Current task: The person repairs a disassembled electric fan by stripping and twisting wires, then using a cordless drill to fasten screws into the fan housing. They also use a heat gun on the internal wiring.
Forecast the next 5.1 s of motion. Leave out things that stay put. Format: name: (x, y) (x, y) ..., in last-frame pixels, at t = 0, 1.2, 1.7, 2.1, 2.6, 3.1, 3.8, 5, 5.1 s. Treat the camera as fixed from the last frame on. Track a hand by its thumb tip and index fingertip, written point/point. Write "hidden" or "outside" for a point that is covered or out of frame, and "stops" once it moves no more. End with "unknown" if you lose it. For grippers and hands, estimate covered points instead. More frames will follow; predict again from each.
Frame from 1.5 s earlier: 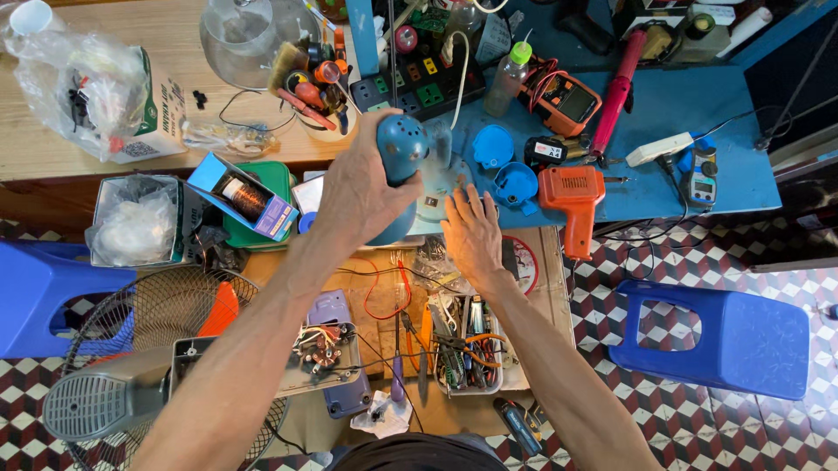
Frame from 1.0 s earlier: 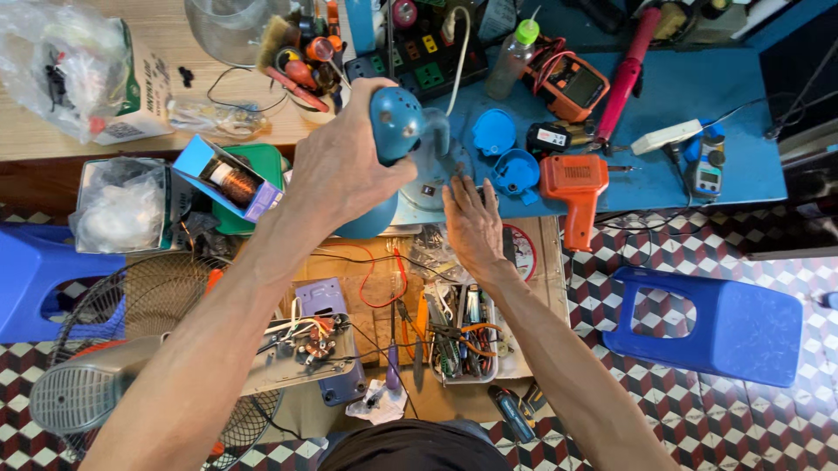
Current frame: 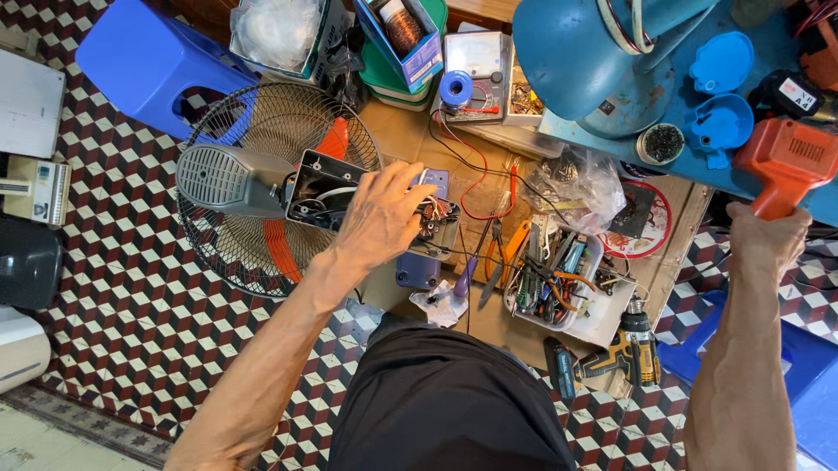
left hand: (416, 210)/(429, 182) (278, 250)/(284, 240) (405, 264)/(396, 256) (373, 240)/(363, 234) (362, 249)/(355, 252) (385, 268)/(385, 270) (393, 284)/(393, 284) (379, 276)/(373, 278) (388, 278)/(381, 282)
right hand: (730, 204)/(789, 202) (519, 288)/(527, 283) (592, 339)/(596, 337) (646, 328)/(666, 327) (485, 198)/(482, 186) (396, 164)/(387, 154) (395, 177)/(382, 160) (447, 193)/(447, 166) (471, 217)/(474, 196)

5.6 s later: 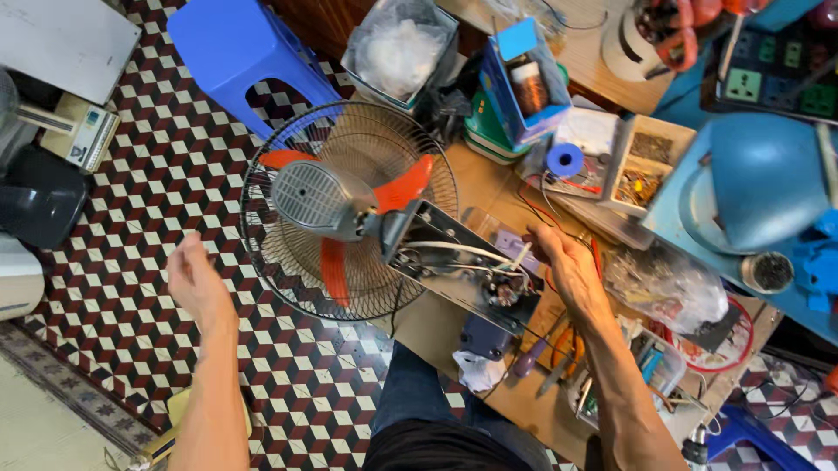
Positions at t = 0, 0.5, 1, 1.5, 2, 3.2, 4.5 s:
grey electric fan with orange blades: (371, 222) (362, 217) (383, 230) (412, 242) (411, 243) (429, 255) (429, 255)
left hand: (194, 233)/(206, 233) (249, 168)/(261, 177) (265, 191)/(287, 204) (293, 203)/(302, 213) (295, 225)/(284, 218) (537, 289)/(539, 277) (462, 247)/(461, 215)
right hand: (540, 232)/(527, 236) (432, 320)/(467, 227) (442, 319)/(463, 235) (484, 329)/(507, 242) (481, 315)/(522, 236) (591, 342)/(594, 325) (785, 444)/(801, 458)

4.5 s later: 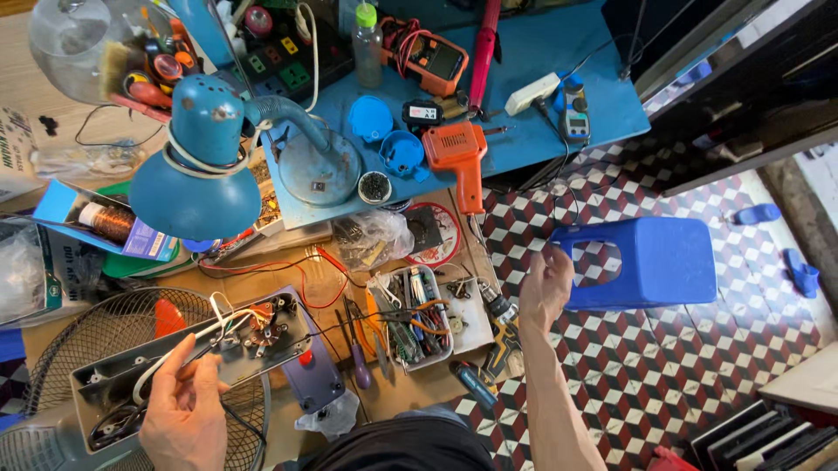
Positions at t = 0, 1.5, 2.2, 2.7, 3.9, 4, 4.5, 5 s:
orange soldering gun: (457, 154) (391, 365) (380, 359) (377, 357) (371, 360) (370, 361) (368, 363) (409, 367)
left hand: (211, 361)/(191, 339) (287, 308)/(287, 303) (279, 307)/(282, 298) (288, 302)/(282, 298) (290, 305)/(285, 299) (290, 304)/(284, 300) (283, 306)/(278, 302) (266, 332)/(270, 328)
right hand: (533, 249)/(553, 245) (377, 371)/(387, 340) (363, 378)/(364, 364) (363, 373)/(367, 367) (363, 371)/(367, 347) (361, 369)/(365, 343) (361, 370)/(367, 345) (395, 383)/(403, 353)

